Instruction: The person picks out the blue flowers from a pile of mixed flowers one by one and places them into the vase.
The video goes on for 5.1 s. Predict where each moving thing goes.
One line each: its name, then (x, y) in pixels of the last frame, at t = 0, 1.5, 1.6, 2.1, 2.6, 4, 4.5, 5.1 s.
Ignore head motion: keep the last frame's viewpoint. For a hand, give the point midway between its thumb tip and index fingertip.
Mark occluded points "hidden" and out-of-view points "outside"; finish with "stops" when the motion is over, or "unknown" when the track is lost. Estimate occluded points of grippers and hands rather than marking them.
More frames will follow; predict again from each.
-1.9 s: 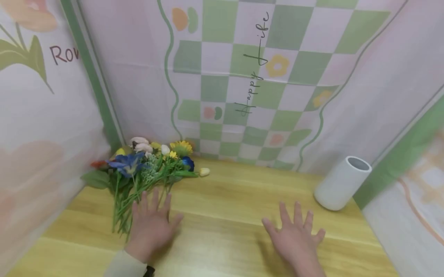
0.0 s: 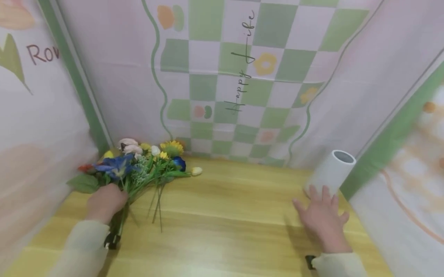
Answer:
white ceramic vase: (331, 174) (323, 179) (322, 179) (306, 178) (284, 179) (237, 179) (230, 180) (229, 179)
right hand: (313, 190) (343, 169) (342, 169) (324, 167) (300, 167) (249, 169) (241, 169) (267, 167)

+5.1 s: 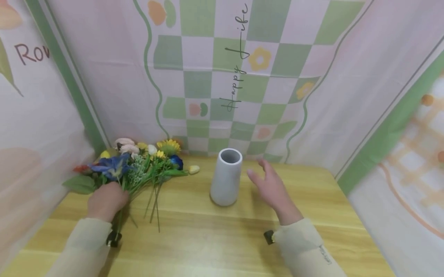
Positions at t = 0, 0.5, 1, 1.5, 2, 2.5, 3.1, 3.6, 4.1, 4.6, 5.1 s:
light blue iris: (112, 167) (113, 166) (115, 163) (111, 155) (128, 144) (153, 138) (189, 148) (187, 152) (192, 154) (221, 134) (265, 85)
left hand: (132, 196) (128, 196) (126, 191) (127, 185) (145, 174) (173, 172) (202, 187) (209, 191) (212, 191) (195, 189) (174, 193)
right hand: (264, 164) (273, 171) (272, 185) (269, 189) (267, 189) (250, 193) (217, 196) (210, 198) (211, 197) (229, 176) (256, 129)

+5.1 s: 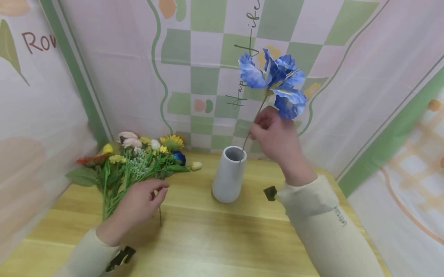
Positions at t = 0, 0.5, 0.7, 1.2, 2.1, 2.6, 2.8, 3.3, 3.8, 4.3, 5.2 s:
light blue iris: (275, 83) (254, 94) (247, 89) (251, 88) (234, 117) (235, 122) (234, 124) (237, 144) stops
left hand: (178, 188) (176, 191) (176, 192) (176, 194) (176, 197) (173, 199) (173, 198) (172, 200) (167, 198) (147, 194) (158, 186)
right hand: (264, 127) (257, 128) (256, 125) (253, 120) (247, 139) (245, 147) (247, 148) (253, 151) (269, 163) (263, 184) (267, 185)

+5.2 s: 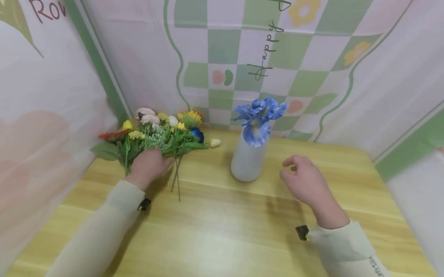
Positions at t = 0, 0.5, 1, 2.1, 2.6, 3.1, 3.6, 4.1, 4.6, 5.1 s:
dark blue rose: (197, 135) (197, 135) (187, 133) (185, 127) (185, 127) (185, 127) (185, 127) (186, 128) (191, 131) (195, 137)
left hand: (176, 163) (175, 167) (160, 159) (139, 151) (148, 148) (185, 146) (203, 144) (205, 149) (199, 157) (197, 165)

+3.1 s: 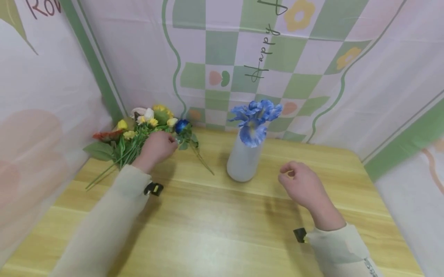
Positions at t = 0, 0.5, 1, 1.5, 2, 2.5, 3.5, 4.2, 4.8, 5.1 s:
dark blue rose: (182, 127) (182, 127) (183, 129) (188, 132) (191, 137) (202, 127) (267, 144) (279, 137) (309, 126) (319, 125)
left hand: (181, 146) (200, 144) (201, 149) (196, 157) (193, 165) (201, 164) (238, 178) (256, 179) (248, 149) (244, 139)

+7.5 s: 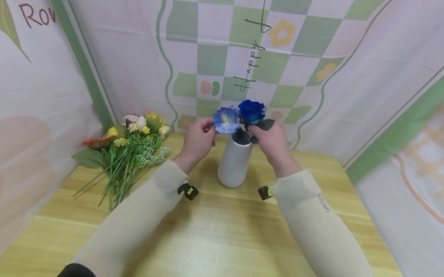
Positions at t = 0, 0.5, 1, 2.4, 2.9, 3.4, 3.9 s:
bunch of mixed flowers: (128, 152) (128, 152) (128, 152) (128, 152) (127, 152) (130, 150) (119, 134)
left hand: (229, 125) (231, 128) (217, 131) (131, 160) (132, 175) (133, 173) (121, 163)
right hand: (260, 127) (257, 132) (261, 134) (251, 197) (241, 200) stops

